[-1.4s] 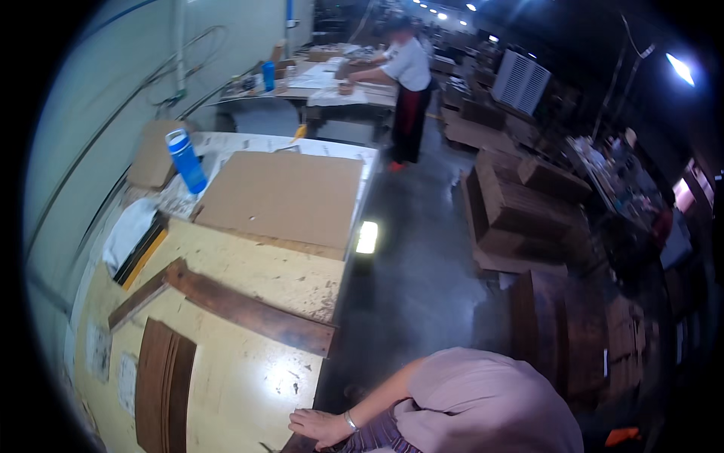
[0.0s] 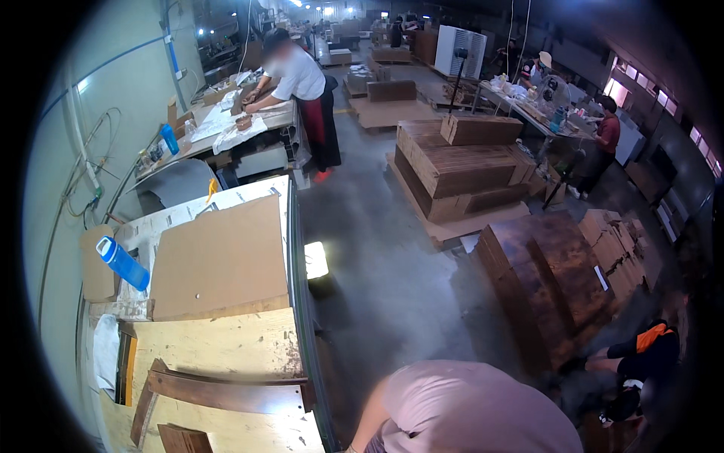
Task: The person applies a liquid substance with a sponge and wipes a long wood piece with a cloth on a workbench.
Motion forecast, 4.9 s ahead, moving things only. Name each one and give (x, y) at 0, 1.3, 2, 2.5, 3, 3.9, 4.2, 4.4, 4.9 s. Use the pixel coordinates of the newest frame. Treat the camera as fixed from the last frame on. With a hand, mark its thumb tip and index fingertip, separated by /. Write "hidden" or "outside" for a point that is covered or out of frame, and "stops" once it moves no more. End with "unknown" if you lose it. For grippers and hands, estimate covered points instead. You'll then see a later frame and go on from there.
right hand: outside outside (340, 451)/(350, 451) (336, 450)/(346, 451) outside (325, 452)/outside outside outside outside

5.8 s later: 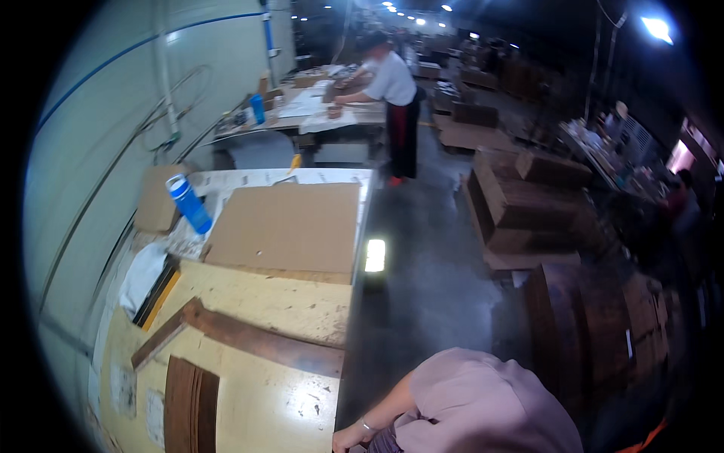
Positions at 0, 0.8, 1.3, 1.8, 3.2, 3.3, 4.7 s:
right hand: outside/(346, 452) outside (343, 447)/outside (337, 434)/(342, 440) outside outside outside

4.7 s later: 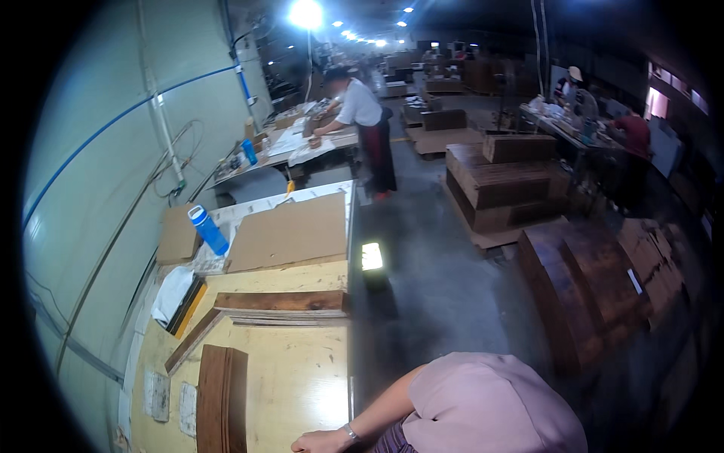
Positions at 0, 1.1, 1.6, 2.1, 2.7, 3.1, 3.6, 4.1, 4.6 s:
long stained wood plank: hidden (234, 451) outside outside (303, 445) (322, 437) (299, 441) (316, 439) (310, 449)
left hand: outside (257, 450)/(259, 446) outside outside outside outside outside outside outside
right hand: outside (270, 444)/(265, 440) (286, 442)/(294, 442) (296, 446)/(305, 440) (324, 418)/(329, 413) (341, 410)/(347, 402) (336, 426)/(316, 412) (337, 421)/(309, 421) (312, 439)/(304, 435)

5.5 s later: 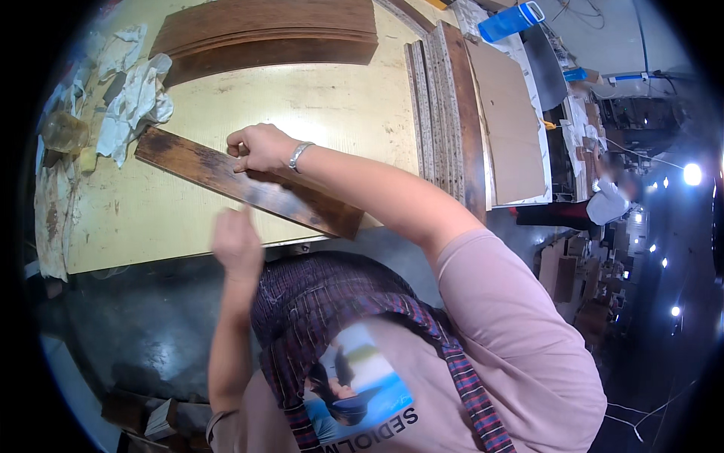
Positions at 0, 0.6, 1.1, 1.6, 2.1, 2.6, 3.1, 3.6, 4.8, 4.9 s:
long stained wood plank: (247, 182) (245, 185) (246, 184) (242, 184) (247, 196) (245, 201) (215, 59) (279, 51) (242, 41) (242, 40)
thin metal scraper blade: (247, 210) hidden hidden (269, 228) (180, 193) (119, 166) stops
left hand: (250, 216)/(252, 213) (284, 229)/(290, 219) (317, 239)/(319, 233) (261, 242)/(259, 235) (179, 178)/(175, 176) (170, 185)/(172, 188) (257, 191)/(252, 162) (156, 204)/(168, 197) (162, 170)/(163, 174) (166, 172)/(167, 175)
right hand: (235, 173)/(238, 158) (231, 172)/(235, 159) (228, 173)/(234, 159) (240, 179)/(257, 160) (325, 245)/(321, 209) (321, 269)/(321, 223) (258, 190)/(263, 153) (273, 35)/(256, 37) (233, 38)/(220, 45) (232, 40)/(218, 46)

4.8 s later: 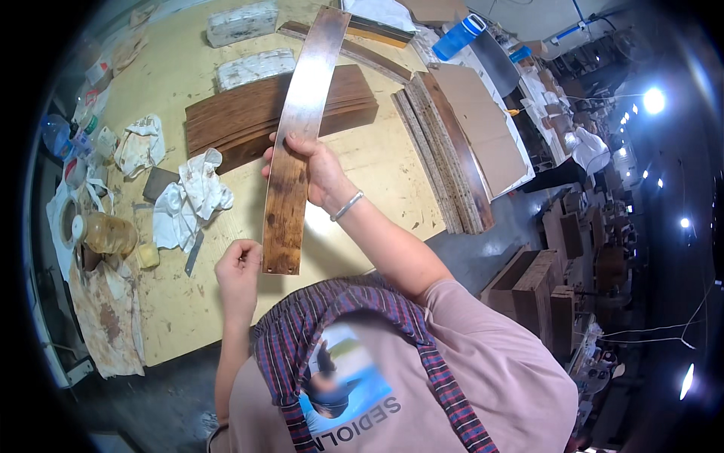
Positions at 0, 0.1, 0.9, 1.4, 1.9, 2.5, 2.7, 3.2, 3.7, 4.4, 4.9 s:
long stained wood plank: (297, 134) (298, 133) (293, 147) (300, 144) (297, 132) (304, 119) (287, 127) (272, 134) (287, 128) (264, 158) (266, 182)
yellow sponge: (147, 256) (147, 256) (145, 256) (202, 234) (300, 253) (292, 262) (292, 225) (284, 229) (285, 273) (266, 209) (288, 230)
left hand: (256, 247)/(256, 250) (260, 248)/(261, 250) (155, 258)/(134, 245) (205, 257)/(186, 225) (286, 268)/(287, 230) (284, 281)/(292, 243) (274, 243)/(284, 201) (270, 246)/(282, 206) (274, 283)/(288, 251) (265, 236)/(282, 204) (266, 237)/(282, 208)
right hand: (291, 133)/(276, 138) (291, 134)/(276, 139) (290, 154)/(281, 153) (285, 145)/(285, 134) (285, 122)/(291, 112) (293, 107)/(299, 99) (278, 114)/(282, 106) (265, 126)/(269, 119) (276, 119)/(281, 112) (262, 145)/(257, 147) (271, 176)/(270, 185)

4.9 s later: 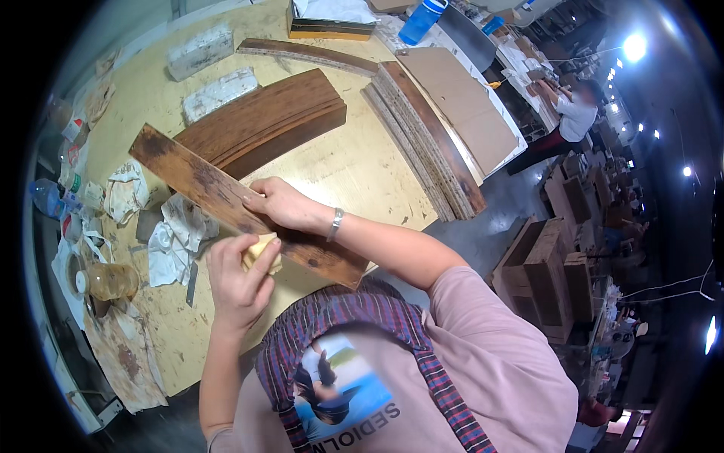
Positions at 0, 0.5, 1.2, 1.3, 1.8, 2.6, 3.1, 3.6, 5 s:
long stained wood plank: (240, 207) (274, 229) (266, 196) (254, 178) (273, 122) (288, 131) (294, 121) (308, 111) (303, 143)
yellow sponge: (264, 253) (167, 219) (236, 217) (283, 247) (305, 281) (242, 245) (246, 245) (305, 274) (269, 250)
left hand: (247, 262)/(254, 232) (167, 240)/(163, 204) (229, 241)/(238, 206) (277, 265)/(294, 237) (294, 290)/(311, 265) (251, 261)/(238, 225) (255, 261)/(242, 228) (293, 279)/(283, 248) (269, 274)/(256, 229)
right hand: (243, 201)/(246, 209) (294, 228)/(299, 233) (286, 200)/(292, 205) (274, 178)/(279, 186) (277, 110)/(274, 122) (285, 117)/(286, 121) (296, 110)/(298, 113) (314, 103)/(313, 105) (293, 115)/(287, 133)

